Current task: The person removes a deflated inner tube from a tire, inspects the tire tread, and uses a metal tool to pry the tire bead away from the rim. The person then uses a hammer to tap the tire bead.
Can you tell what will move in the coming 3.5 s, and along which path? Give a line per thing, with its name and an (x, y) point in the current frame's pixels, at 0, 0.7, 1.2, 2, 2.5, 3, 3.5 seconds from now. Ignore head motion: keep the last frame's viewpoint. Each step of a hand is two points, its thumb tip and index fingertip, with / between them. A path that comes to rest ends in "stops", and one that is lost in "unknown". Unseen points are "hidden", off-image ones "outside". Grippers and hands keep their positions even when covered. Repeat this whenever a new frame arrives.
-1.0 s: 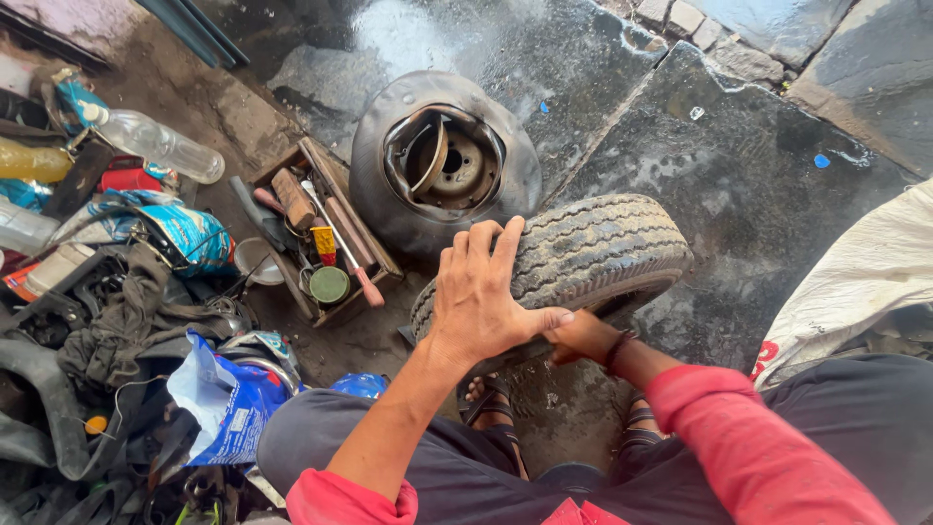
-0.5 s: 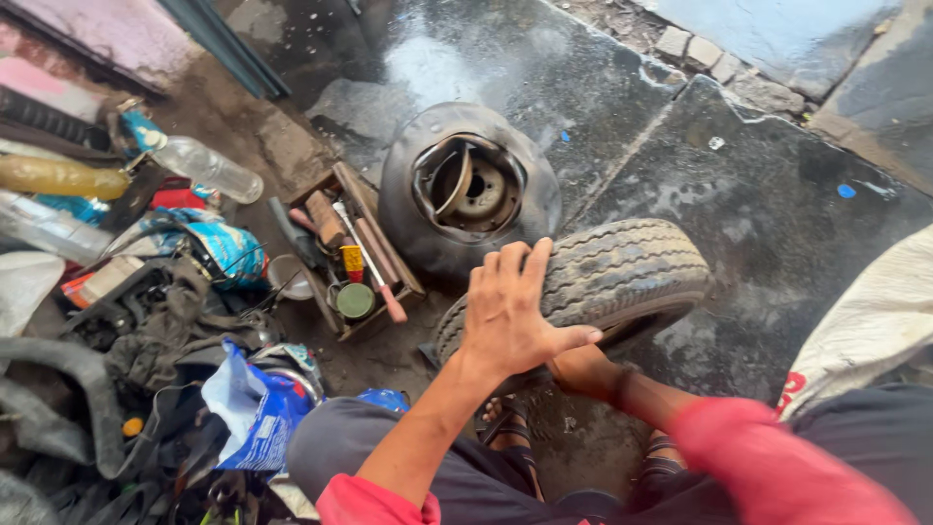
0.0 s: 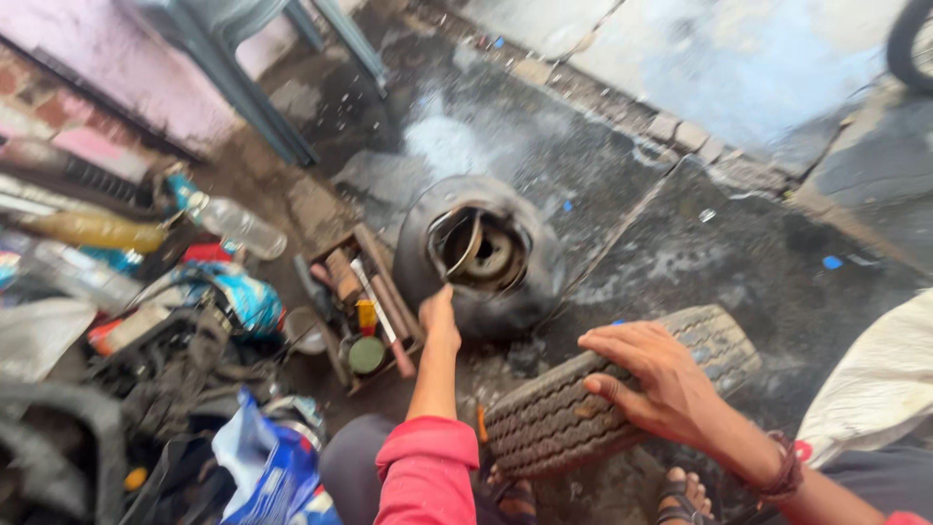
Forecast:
small worn treaded tire: (620, 391) (628, 400) (652, 397) (664, 402) (664, 402) (626, 359) (587, 311)
black rubber inner tube: (478, 260) (492, 265) (494, 263) (576, 194) outside (896, 226) outside
left hand: (449, 264)/(446, 270) (443, 284)/(445, 289) (431, 284)/(442, 280) (535, 171)/(541, 143) (760, 249)/(776, 188) (587, 365)/(555, 259) (569, 234)/(519, 209)
right hand: (588, 384)/(581, 340) (639, 325)/(605, 310) (563, 412)/(577, 363) (625, 294)/(626, 254) (698, 260)/(686, 234) outside/(891, 204) outside

